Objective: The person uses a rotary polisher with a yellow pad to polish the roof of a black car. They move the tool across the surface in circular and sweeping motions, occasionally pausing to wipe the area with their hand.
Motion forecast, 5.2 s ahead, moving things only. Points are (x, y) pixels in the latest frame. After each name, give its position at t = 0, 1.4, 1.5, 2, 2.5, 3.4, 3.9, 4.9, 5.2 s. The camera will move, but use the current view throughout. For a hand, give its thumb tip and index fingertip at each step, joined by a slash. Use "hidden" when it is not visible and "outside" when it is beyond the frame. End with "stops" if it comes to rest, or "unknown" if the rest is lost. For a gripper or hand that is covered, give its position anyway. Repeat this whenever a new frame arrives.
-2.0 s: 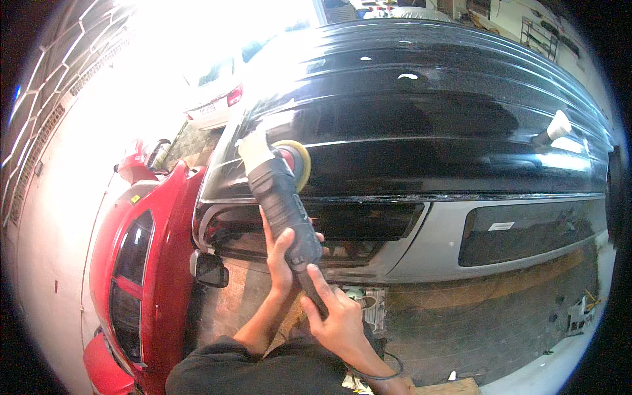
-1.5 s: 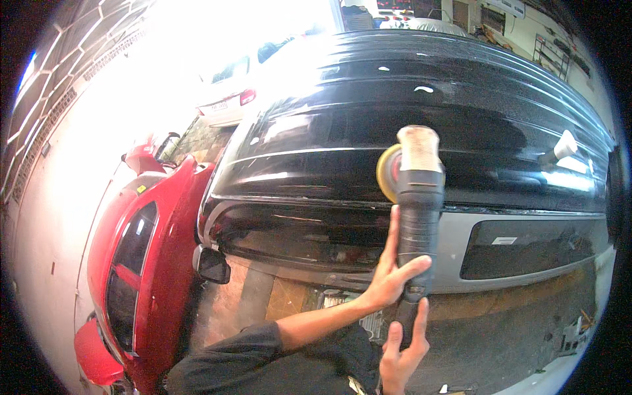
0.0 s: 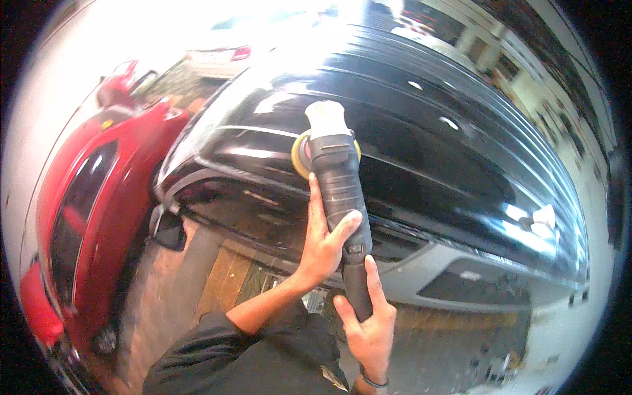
black rotary polisher with yellow pad: (343, 196) (330, 183) (304, 178) (256, 156) (236, 147) (214, 136) (236, 146) (277, 150) (299, 149)
left hand: (351, 214)/(311, 173) (351, 232)/(364, 206) (325, 224)/(336, 195) (275, 192)/(286, 159) (253, 180)/(264, 147) (223, 153)/(239, 129) (252, 178)/(265, 144) (306, 185)/(305, 151) (328, 187)/(331, 153)
right hand: (339, 297)/(370, 254) (366, 287)/(371, 249) (348, 275)/(345, 240) (321, 234)/(303, 200) (307, 215)/(283, 183) (272, 190)/(248, 157) (303, 218)/(282, 179) (334, 244)/(330, 199) (354, 254)/(352, 206)

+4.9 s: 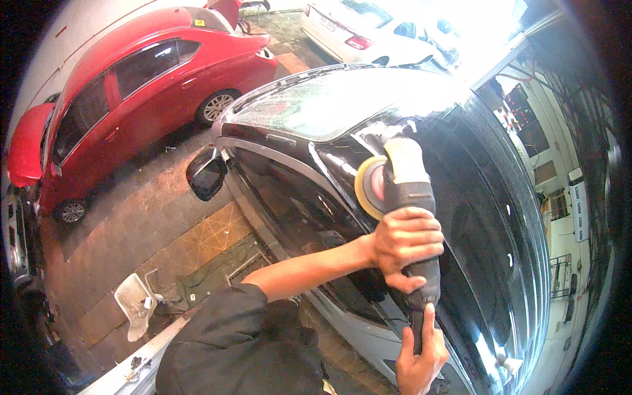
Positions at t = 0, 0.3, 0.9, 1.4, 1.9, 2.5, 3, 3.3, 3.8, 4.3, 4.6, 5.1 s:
black rotary polisher with yellow pad: (413, 222) (432, 237) (390, 167) (393, 164) (407, 231) (391, 214) (359, 167) (366, 162) (357, 164) (353, 163) (356, 165) (331, 165)
left hand: (424, 281)/(438, 247) (438, 294)/(455, 264) (410, 187)/(412, 161) (414, 190)/(417, 161) (413, 288)/(434, 253) (401, 266)/(421, 236) (372, 204)/(387, 172) (380, 199)/(395, 168) (370, 207)/(386, 172) (365, 205)/(381, 171) (373, 207)/(387, 174) (315, 183)/(335, 178)
right hand: (406, 332)/(432, 302) (416, 348)/(444, 318) (427, 258)/(435, 207) (428, 261)/(436, 216) (420, 332)/(432, 311) (419, 317)/(422, 297) (411, 273)/(406, 242) (411, 276)/(410, 240) (402, 279)/(402, 243) (397, 275)/(400, 239) (399, 278)/(406, 242) (356, 291)/(389, 269)

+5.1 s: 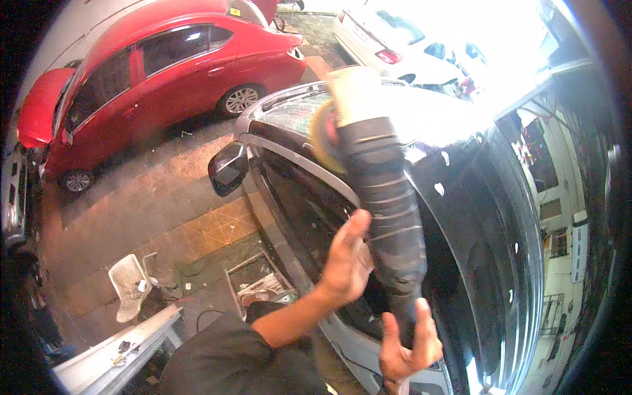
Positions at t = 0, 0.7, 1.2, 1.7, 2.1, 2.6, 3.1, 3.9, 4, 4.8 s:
black rotary polisher with yellow pad: (381, 193) (324, 230) (332, 226) (333, 226) (328, 221) (313, 244) (317, 225) (315, 221) (313, 221) (323, 212)
left hand: (366, 209)/(380, 205) (339, 251)/(333, 236) (350, 241)/(344, 231) (349, 236)/(350, 233) (348, 230)/(341, 223) (326, 252)/(337, 253) (324, 224)/(342, 236) (316, 210)/(340, 229) (315, 210)/(339, 229) (336, 220)/(331, 215)
right hand: (384, 316)/(420, 299) (313, 310)/(342, 287) (329, 307)/(356, 283) (336, 310)/(364, 285) (333, 303)/(355, 282) (328, 334)/(355, 302) (326, 315)/(354, 281) (323, 313)/(347, 273) (321, 314)/(345, 273) (311, 312)/(341, 280)

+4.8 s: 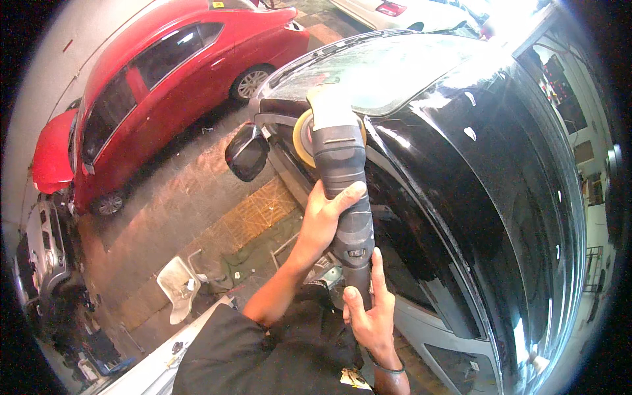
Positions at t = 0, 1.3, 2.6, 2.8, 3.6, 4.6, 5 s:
black rotary polisher with yellow pad: (344, 178) (343, 157) (387, 103) (387, 103) (372, 104) (337, 98) (329, 97)
left hand: (358, 185)/(354, 181) (356, 159)/(353, 161) (408, 93)/(413, 94) (409, 96)/(412, 96) (390, 96)/(401, 98) (349, 89)/(363, 89) (336, 86)/(351, 86)
right hand: (345, 291)/(375, 251) (339, 269)/(368, 228) (455, 188)/(461, 137) (450, 187)/(457, 133) (439, 185)/(437, 136) (402, 156)/(393, 116) (391, 148)/(381, 110)

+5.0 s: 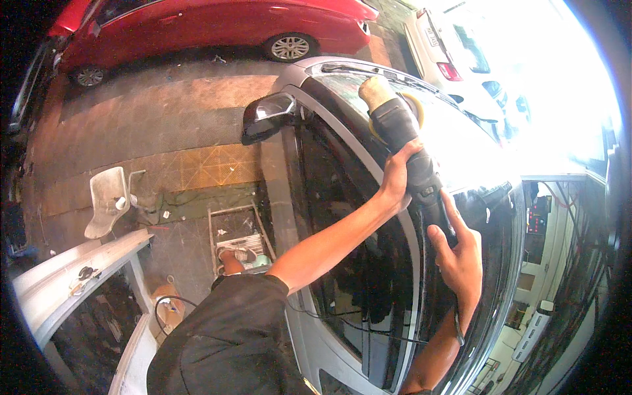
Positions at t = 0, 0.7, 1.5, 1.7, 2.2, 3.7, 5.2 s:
black rotary polisher with yellow pad: (408, 146) (443, 155) (422, 161) (425, 163) (438, 183) (462, 220) (454, 197)
left hand: (418, 141)/(427, 149) (460, 158)/(459, 161) (437, 166)/(440, 169) (441, 169)/(443, 171) (454, 187)/(460, 193) (477, 207)/(484, 220) (462, 169)/(479, 187)
right hand: (433, 233)/(443, 195) (457, 253)/(474, 216) (440, 256)/(456, 219) (442, 260)/(458, 223) (450, 283)/(470, 244) (475, 339)/(491, 297) (506, 307)/(509, 259)

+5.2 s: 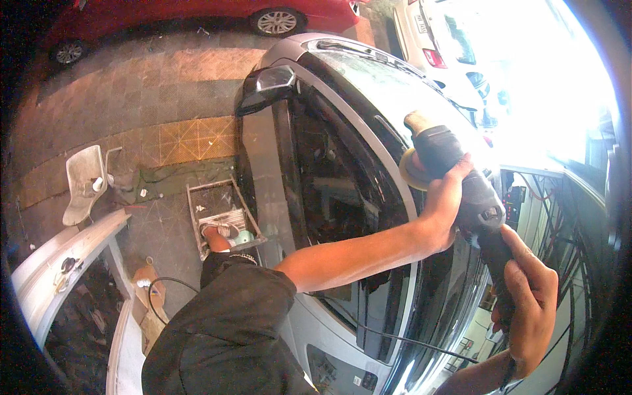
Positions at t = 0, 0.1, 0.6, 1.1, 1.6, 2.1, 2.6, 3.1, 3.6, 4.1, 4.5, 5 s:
black rotary polisher with yellow pad: (461, 178) (461, 180) (464, 181) (472, 172) (388, 220) (381, 206) (394, 196) (440, 254) (460, 300) (470, 250) (463, 296) (449, 332)
left hand: (466, 155)/(478, 172) (467, 158)/(476, 172) (467, 154)/(481, 173) (475, 147)/(489, 169) (412, 238)/(399, 219) (392, 217)/(382, 195) (398, 194)/(390, 182) (438, 273)/(435, 252) (456, 311)/(455, 290) (470, 248)/(466, 246) (463, 297)/(459, 292) (448, 336)/(445, 329)
right hand: (511, 267)/(507, 232) (514, 267)/(509, 232) (529, 267)/(532, 230) (524, 257)/(526, 222) (384, 345)/(417, 306) (320, 300)/(363, 278) (338, 280)/(378, 262) (368, 340)/(411, 320) (406, 349)/(434, 341) (431, 299)/(457, 286) (419, 337)/(445, 329) (404, 362)/(429, 360)

